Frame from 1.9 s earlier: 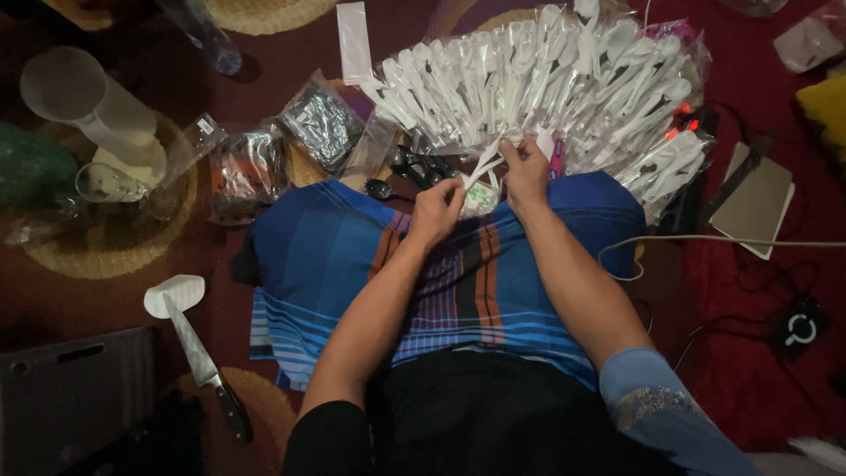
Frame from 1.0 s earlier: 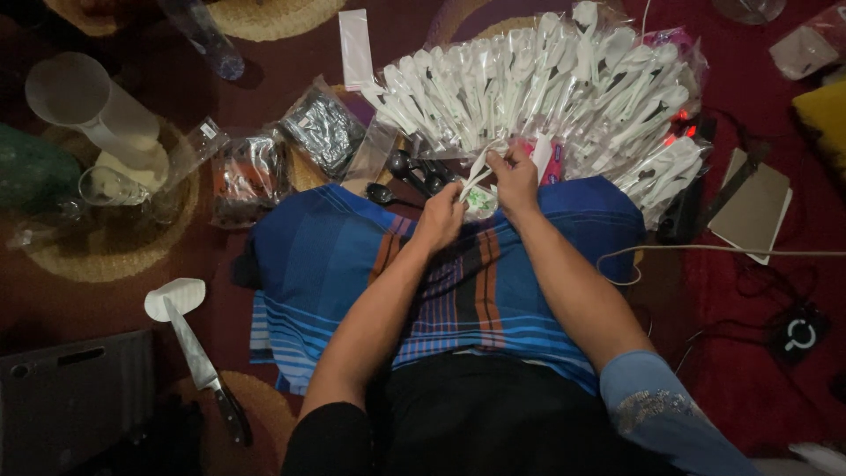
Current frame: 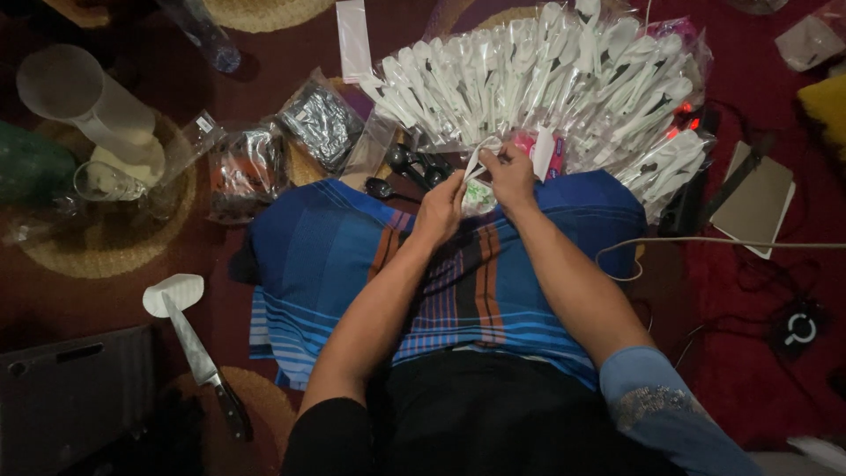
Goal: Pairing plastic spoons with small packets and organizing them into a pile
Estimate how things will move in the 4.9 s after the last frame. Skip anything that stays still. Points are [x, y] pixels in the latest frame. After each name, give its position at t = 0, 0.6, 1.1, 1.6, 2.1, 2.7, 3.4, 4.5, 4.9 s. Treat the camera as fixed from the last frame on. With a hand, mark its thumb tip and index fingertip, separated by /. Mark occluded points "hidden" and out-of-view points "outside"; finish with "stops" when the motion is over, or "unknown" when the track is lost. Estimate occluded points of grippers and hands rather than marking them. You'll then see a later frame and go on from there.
plastic spoon wrapped in white tissue: [473, 164] [467, 166] [403, 146] [359, 137] [369, 135] [375, 133] [401, 147] [441, 159] [435, 161]
small white toothpick packet: hidden hidden hidden hidden hidden hidden [483, 166] [449, 188] [445, 187]
left hand: [465, 186]/[471, 174] [464, 185]/[456, 194] [406, 166]/[406, 169] [367, 157]/[379, 166] [371, 156]/[384, 171] [379, 154]/[388, 169] [409, 170]/[419, 170] [439, 175]/[447, 186] [430, 173]/[441, 179]
right hand: [483, 150]/[489, 154] [470, 157]/[479, 161] [504, 139]/[510, 135] [464, 191]/[467, 178] [471, 198]/[475, 179] [501, 182]/[500, 175] [490, 173]/[498, 175] [445, 186]/[447, 188] [441, 194]/[446, 191]

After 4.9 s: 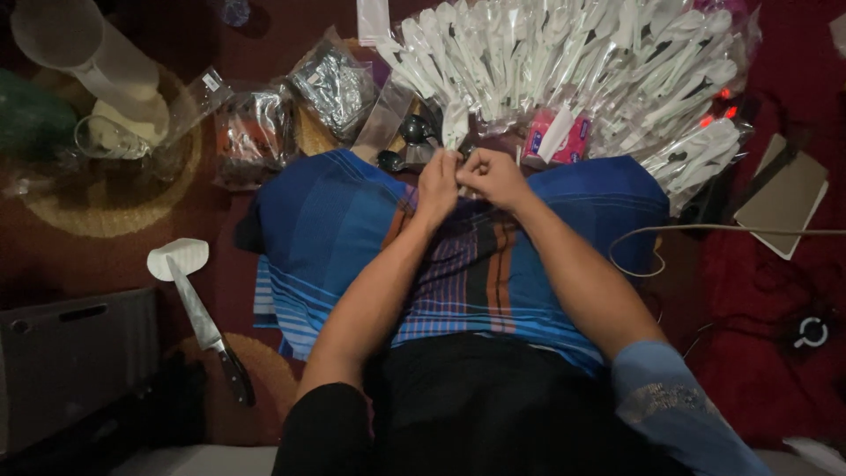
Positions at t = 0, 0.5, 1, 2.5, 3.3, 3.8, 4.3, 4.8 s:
plastic spoon wrapped in white tissue: [453, 138] [311, 122] [326, 125] [447, 140] [393, 138] [424, 141] [425, 138] [460, 148]
clear plastic sleeve: hidden [416, 158] [408, 147] [469, 180] [442, 166] [457, 174] [490, 147] [516, 141]
small white toothpick packet: [461, 165] [344, 167] hidden hidden hidden hidden hidden hidden
left hand: [448, 150]/[458, 157] [324, 141]/[344, 140] [336, 147]/[355, 147] [441, 163]/[448, 165] [402, 154]/[420, 154] [429, 161]/[441, 162] [428, 159]/[443, 164] [454, 167]/[463, 172]
right hand: [457, 173]/[462, 170] [428, 149]/[430, 144] [415, 100]/[443, 84] [479, 190]/[475, 186] [445, 183]/[433, 190] [462, 169]/[463, 158] [494, 144]/[499, 139] [528, 127]/[538, 120]

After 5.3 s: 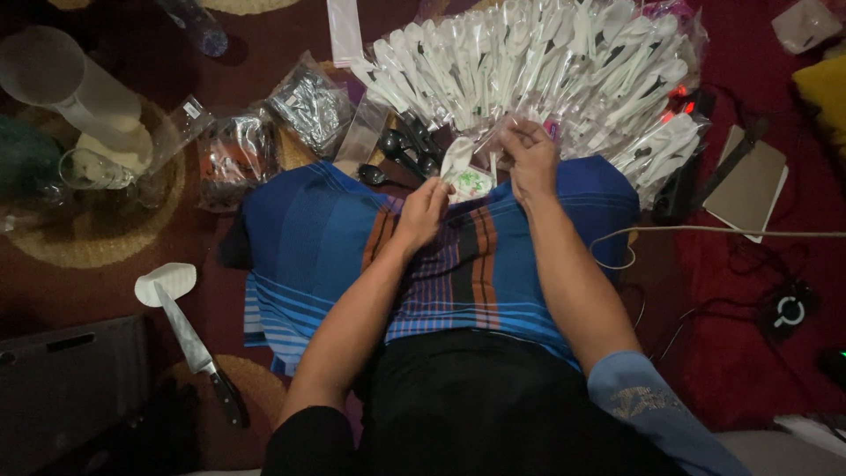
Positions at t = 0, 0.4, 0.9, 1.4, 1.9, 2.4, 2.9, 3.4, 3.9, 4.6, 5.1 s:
plastic spoon wrapped in white tissue: [453, 165] [462, 172] [463, 172] [460, 170] [457, 169] [471, 154] [486, 148] [470, 143] [474, 142] [467, 144] [437, 158]
clear plastic sleeve: [497, 138] [504, 134] [500, 135] [489, 138] [477, 145] [479, 144] [486, 148] [470, 146] [473, 146] [464, 151] [438, 167]
left hand: [445, 185]/[452, 192] [452, 191]/[456, 199] [452, 190]/[456, 206] [450, 189]/[456, 202] [446, 188]/[448, 185] [452, 191]/[451, 175] [454, 199]/[450, 176] [451, 195]/[434, 169] [454, 194]/[441, 172] [449, 190]/[438, 173] [446, 180]/[437, 191]
right hand: [502, 131]/[513, 123] [509, 126]/[520, 120] [492, 137]/[504, 126] [477, 149]/[483, 133] [452, 176]/[457, 156] [464, 159]/[475, 149] [475, 152]/[486, 141] [447, 173]/[461, 162] [454, 169]/[464, 157] [445, 181]/[455, 171] [439, 216]/[437, 197]

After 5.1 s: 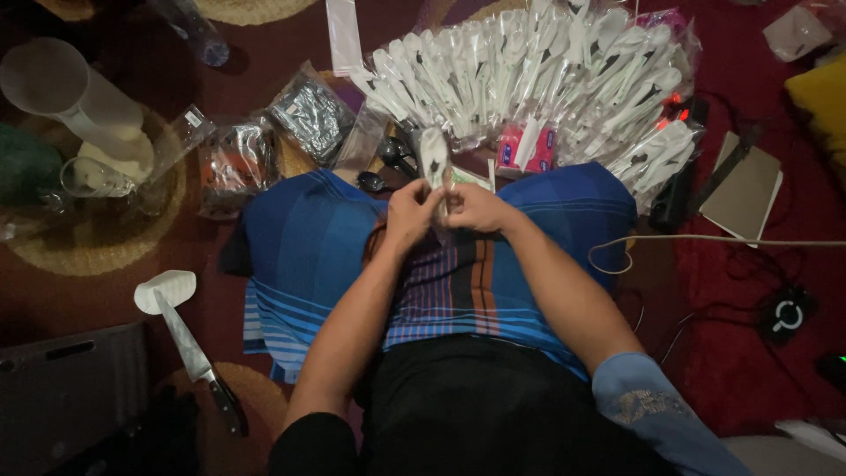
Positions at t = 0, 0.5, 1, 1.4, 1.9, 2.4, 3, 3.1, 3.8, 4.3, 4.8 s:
plastic spoon wrapped in white tissue: [435, 164] [401, 158] [445, 172] [462, 158] [460, 153] [465, 149] [468, 146] [468, 147] [531, 116] [650, 98] hidden
clear plastic sleeve: [436, 173] [406, 165] [445, 179] [461, 164] [458, 158] [464, 153] [466, 150] [466, 151] [530, 120] [650, 98] hidden
left hand: [444, 186]/[435, 197] [417, 176]/[414, 183] [450, 197]/[439, 204] [453, 199]/[448, 196] [446, 197]/[446, 190] [445, 198]/[445, 191] [447, 197]/[447, 189] [448, 197]/[446, 188] [457, 220]/[455, 213] [463, 228]/[453, 224] [455, 220]/[453, 213]
right hand: [437, 222]/[435, 202] [451, 228]/[436, 203] [451, 181]/[453, 173] [463, 165]/[468, 163] [445, 184]/[455, 180] [452, 176]/[465, 175] [450, 179]/[463, 175] [448, 178]/[461, 173] [510, 147]/[523, 145] [627, 97]/[656, 91] [503, 196]/[501, 179]

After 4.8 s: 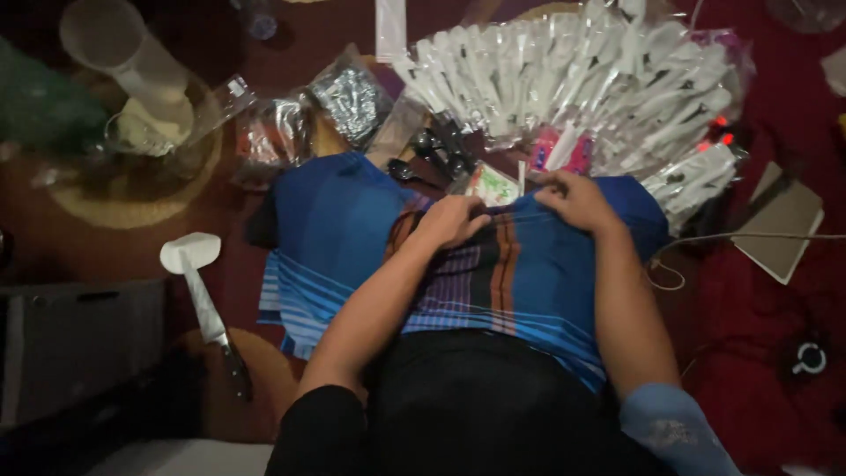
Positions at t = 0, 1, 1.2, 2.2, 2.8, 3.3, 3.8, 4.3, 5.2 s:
clear plastic sleeve: [397, 130] [405, 122] [408, 115] [479, 181] [506, 171] [497, 165] [501, 158] [502, 171] [503, 171]
left hand: [485, 218]/[483, 210] [392, 136]/[387, 128] [389, 131]/[385, 128] [460, 169]/[460, 161] [486, 189]/[483, 178] [455, 165]/[452, 155] [456, 165]/[449, 152] [472, 177]/[472, 170] [486, 204]/[484, 197]
right hand: [535, 200]/[536, 182] [540, 178]/[546, 159] [545, 173]/[552, 157] [495, 211]/[495, 170] [525, 161]/[526, 157] [540, 157]/[541, 151] [545, 155]/[547, 152] [512, 175]/[520, 148] [495, 192]/[498, 168]

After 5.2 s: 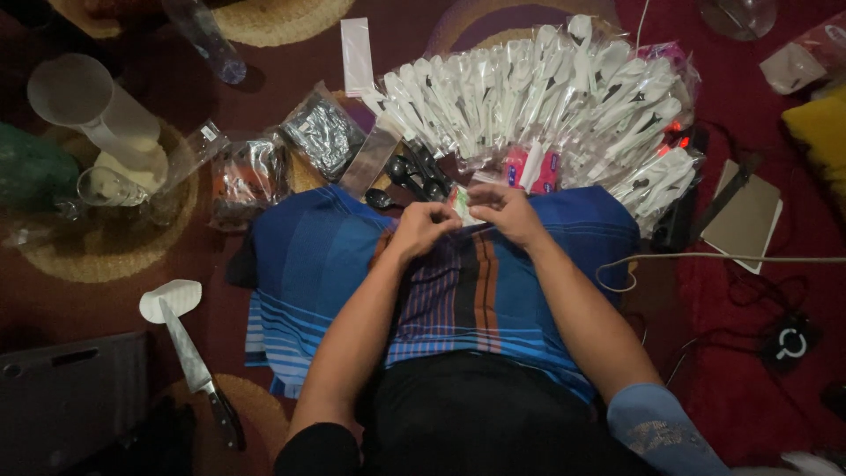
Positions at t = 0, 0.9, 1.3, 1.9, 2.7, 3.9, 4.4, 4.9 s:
clear plastic sleeve: [472, 193] [470, 191] [471, 185] [484, 172] [533, 169] [491, 182] [500, 176] [502, 168]
left hand: [460, 225]/[457, 219] [462, 227]/[455, 221] [460, 223]/[456, 218] [443, 203]/[444, 197] [451, 218]/[461, 209] [460, 217]/[456, 183] [422, 207]/[420, 203] [427, 206]/[425, 209]
right hand: [468, 213]/[468, 190] [468, 208]/[468, 192] [468, 211]/[466, 193] [508, 174]/[510, 170] [550, 159]/[555, 155] [485, 193]/[491, 180] [501, 176]/[502, 162] [500, 176]/[501, 169]

